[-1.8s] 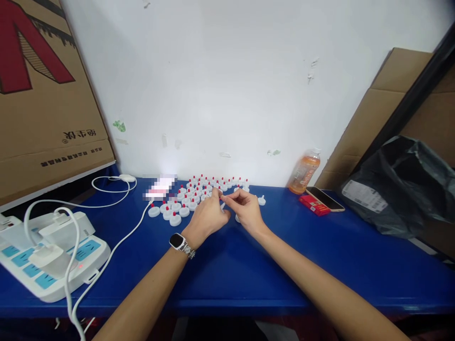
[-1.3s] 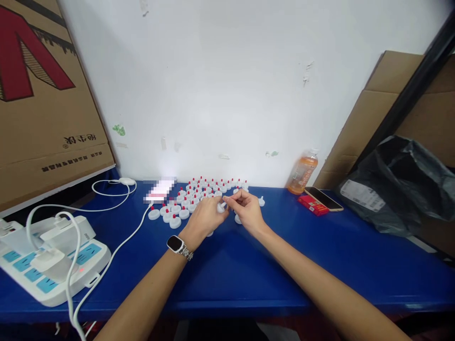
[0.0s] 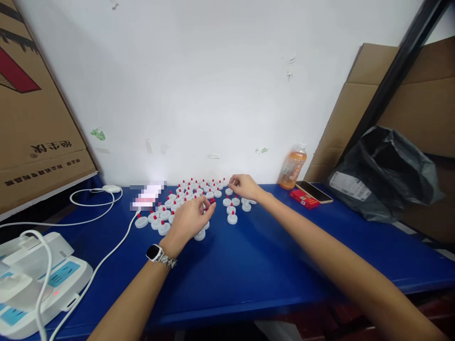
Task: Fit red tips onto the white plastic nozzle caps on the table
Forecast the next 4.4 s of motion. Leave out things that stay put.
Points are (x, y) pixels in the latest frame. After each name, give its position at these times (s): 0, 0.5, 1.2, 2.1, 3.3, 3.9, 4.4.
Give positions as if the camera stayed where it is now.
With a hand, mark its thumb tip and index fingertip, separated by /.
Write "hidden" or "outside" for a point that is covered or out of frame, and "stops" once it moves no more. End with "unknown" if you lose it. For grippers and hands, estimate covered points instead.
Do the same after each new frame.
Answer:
white plastic nozzle cap: (246, 207) (241, 204) (205, 202) (212, 205) (211, 203) (218, 195) (232, 190)
left hand: (215, 204)/(208, 212) (225, 208)/(219, 207) (208, 205)/(206, 200) (217, 210)/(215, 211) (219, 208)/(213, 187) (211, 207)/(212, 199) (223, 208)/(227, 206)
right hand: (230, 185)/(229, 187) (243, 199)/(242, 201) (217, 199)/(216, 201) (214, 195)/(217, 198) (215, 193)/(220, 195) (217, 192)/(216, 191) (248, 195)/(246, 193)

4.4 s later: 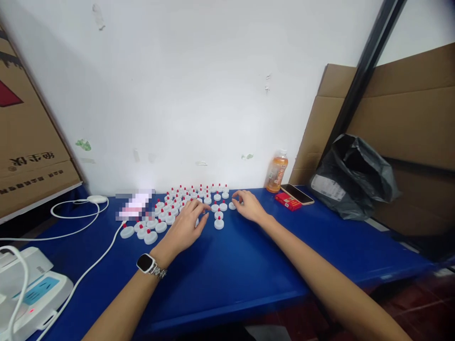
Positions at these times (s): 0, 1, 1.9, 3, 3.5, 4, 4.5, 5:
white plastic nozzle cap: (232, 206) (188, 207) (197, 212) (209, 196) hidden hidden hidden hidden
white plastic nozzle cap: (237, 205) (237, 205) (237, 205) hidden (229, 204) (196, 202) (188, 212) (188, 212)
left hand: (207, 214)/(212, 212) (191, 211)/(192, 205) (202, 217)/(204, 213) (197, 214)/(198, 212) (209, 217)/(211, 211) (190, 213)/(190, 207) (193, 217)/(189, 218) (191, 216)/(189, 216)
right hand: (234, 200)/(233, 198) (200, 206)/(201, 208) (199, 208)/(207, 210) (208, 195)/(210, 193) (231, 201)/(231, 203) (201, 200)/(201, 201) stops

